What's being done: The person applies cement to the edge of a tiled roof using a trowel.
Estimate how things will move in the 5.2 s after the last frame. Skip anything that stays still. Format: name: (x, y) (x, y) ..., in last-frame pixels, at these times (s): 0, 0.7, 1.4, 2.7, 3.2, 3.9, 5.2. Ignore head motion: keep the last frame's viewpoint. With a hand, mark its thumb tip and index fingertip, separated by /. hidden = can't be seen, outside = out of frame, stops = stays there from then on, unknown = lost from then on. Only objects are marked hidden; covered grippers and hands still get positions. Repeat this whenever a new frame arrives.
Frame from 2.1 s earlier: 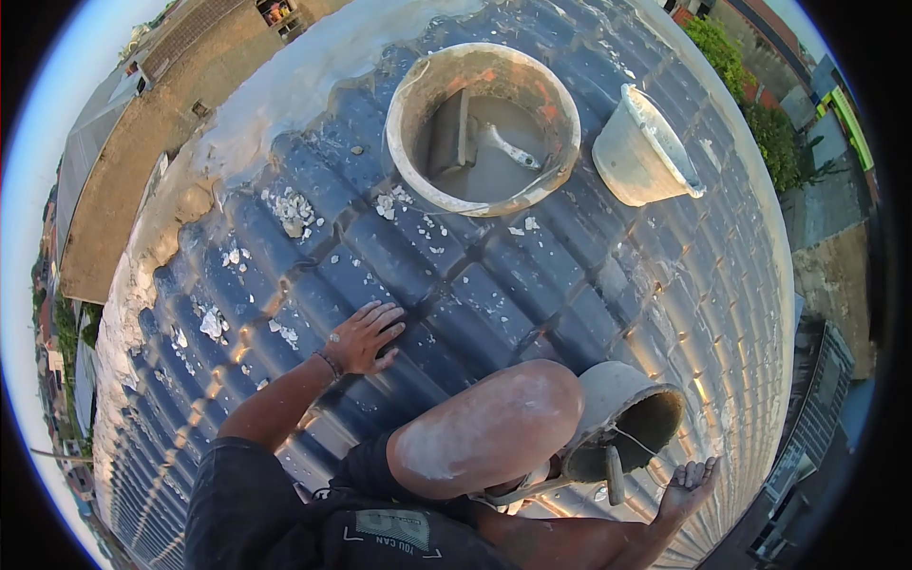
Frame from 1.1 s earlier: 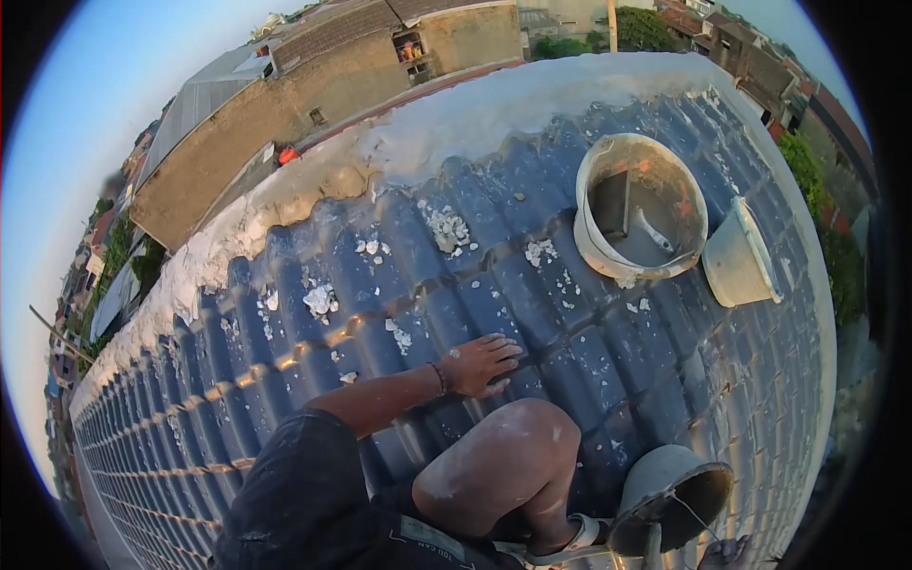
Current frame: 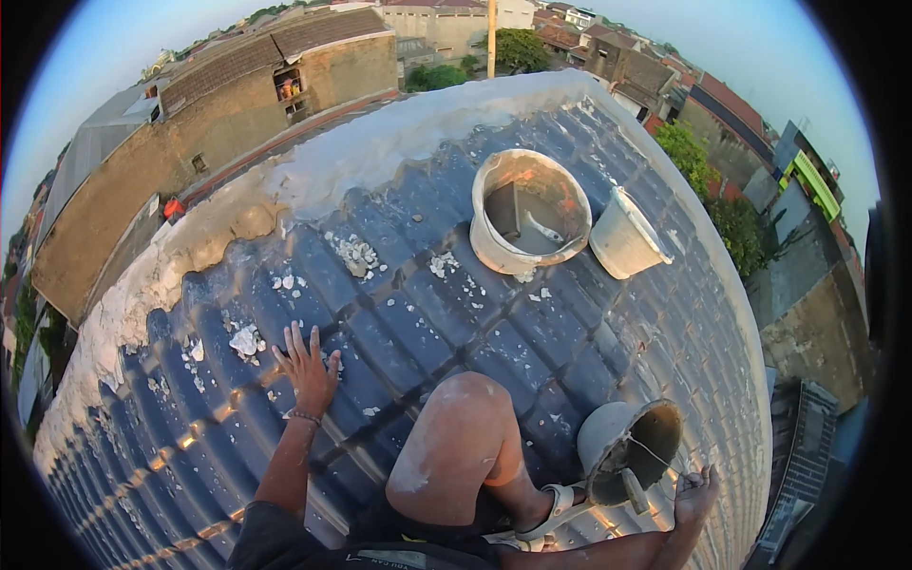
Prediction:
white bucket of cement slurry: (627, 237) (627, 237) (627, 237) (647, 264) (617, 329) (578, 337) (569, 368)
left hand: (336, 353)/(313, 328) (358, 327)/(338, 303) (419, 324)/(410, 298) (409, 325)/(402, 302) (410, 325)/(404, 304) (411, 324)/(404, 304) (412, 324)/(410, 313)
right hand: (715, 465)/(706, 465) (465, 425)/(459, 401) (619, 493)/(629, 491) (688, 278)/(678, 281) (625, 382)/(615, 382) (600, 388)/(595, 381) (585, 387)/(594, 392)

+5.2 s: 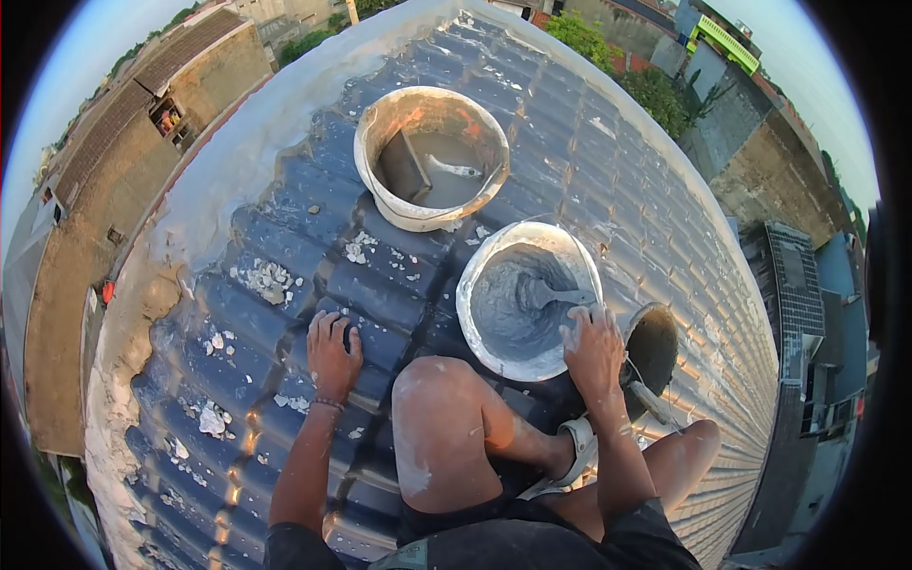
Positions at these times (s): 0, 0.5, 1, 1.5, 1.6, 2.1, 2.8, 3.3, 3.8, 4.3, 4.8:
cement-coated brush: (549, 295) (533, 299) (558, 295) (427, 200) (292, 203) (182, 234) (189, 229) (198, 215) (200, 212) (160, 254) (170, 249)
left hand: (352, 331)/(345, 321) (348, 332)/(343, 325) (344, 333)/(339, 326) (237, 412)/(210, 397) (246, 419)/(214, 403) (270, 416)/(232, 395) stops
right hand: (562, 332)/(574, 332) (552, 304)/(554, 297) (597, 277)/(591, 281) (537, 185)/(502, 185) (360, 167)/(342, 170) (173, 222)/(190, 217) (180, 207)/(191, 209) (189, 200)/(199, 201) (194, 197)/(205, 196) (157, 239)/(168, 240) (161, 238)/(172, 236)

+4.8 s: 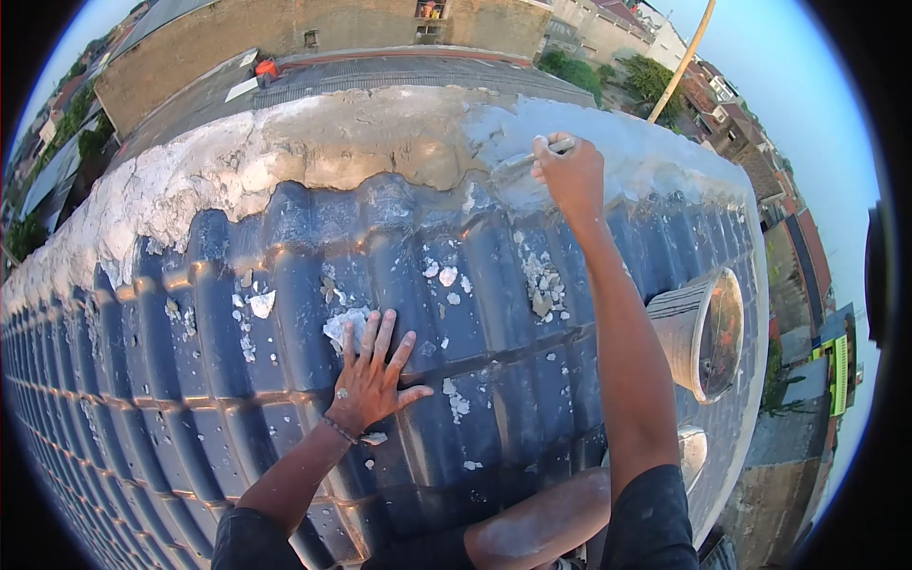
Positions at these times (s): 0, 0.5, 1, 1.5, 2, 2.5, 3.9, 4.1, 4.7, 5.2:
cement-coated brush: (524, 160) (559, 161) (581, 117) (591, 122) (736, 351) (687, 505) (649, 461) stops
right hand: (537, 144)/(542, 155) (575, 124)/(581, 140) (610, 95)/(607, 113) (611, 117)/(608, 135) (783, 390)/(767, 389) (717, 509)/(711, 512) outside outside (667, 565)/(675, 569) (652, 540)/(663, 545)

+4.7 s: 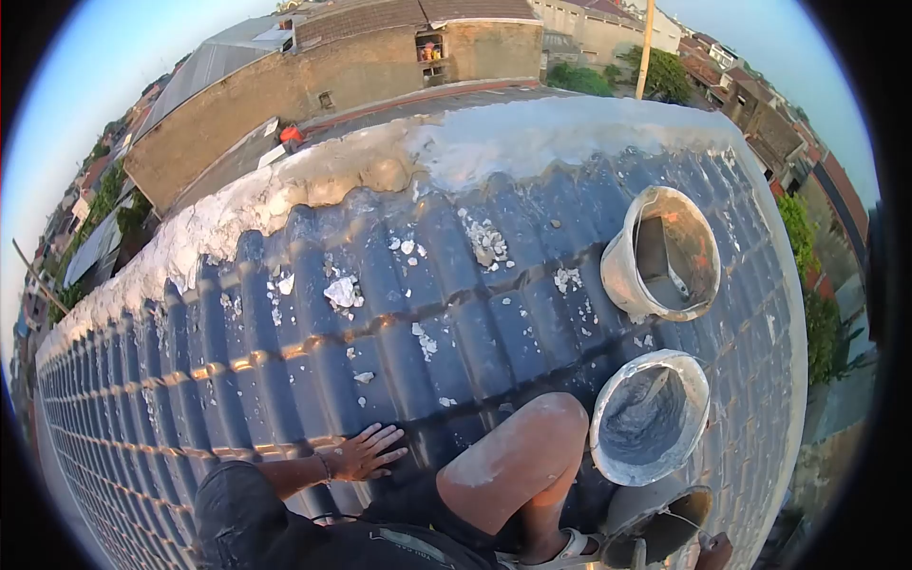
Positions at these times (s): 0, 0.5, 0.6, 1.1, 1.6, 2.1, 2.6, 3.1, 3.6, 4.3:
gray mortar bucket with wire handle: (654, 524) (654, 516) (653, 514) (656, 516) (660, 521) (654, 526) (618, 528) (638, 542) (658, 521) (691, 504)
right hand: (697, 533)/(708, 539) (665, 496)/(680, 503) (662, 492)/(677, 499) (698, 502)/(710, 508) (702, 521)/(715, 535) (559, 467)/(562, 460) (487, 459)/(492, 440) (502, 466)/(499, 469) (723, 516)/(722, 528) (735, 506)/(741, 508)

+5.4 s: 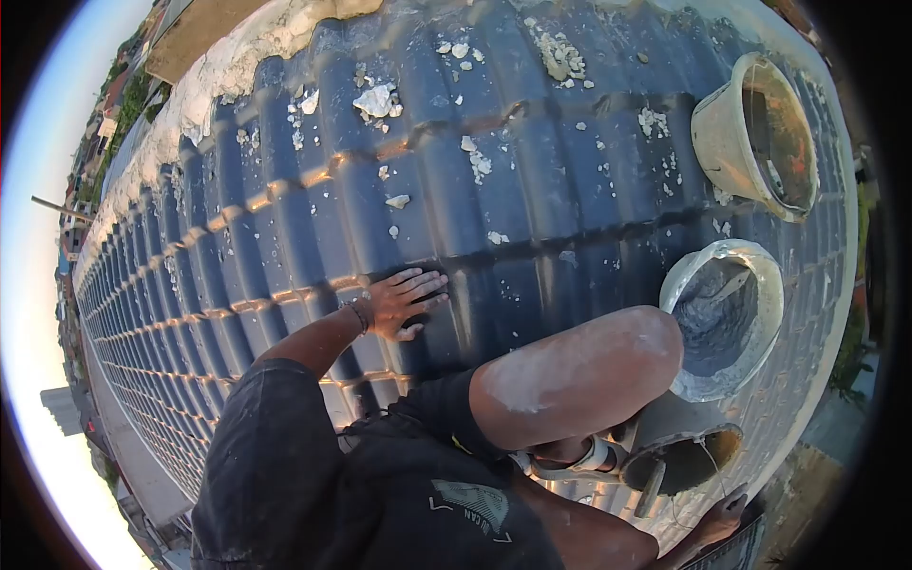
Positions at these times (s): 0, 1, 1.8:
gray mortar bucket with wire handle: (678, 446) (703, 458) (682, 452)
left hand: (415, 326)/(445, 295) (425, 328)/(449, 302) (466, 207)/(465, 167)
right hand: (741, 488)/(738, 493) (732, 481)/(726, 497) (733, 503)/(720, 517)

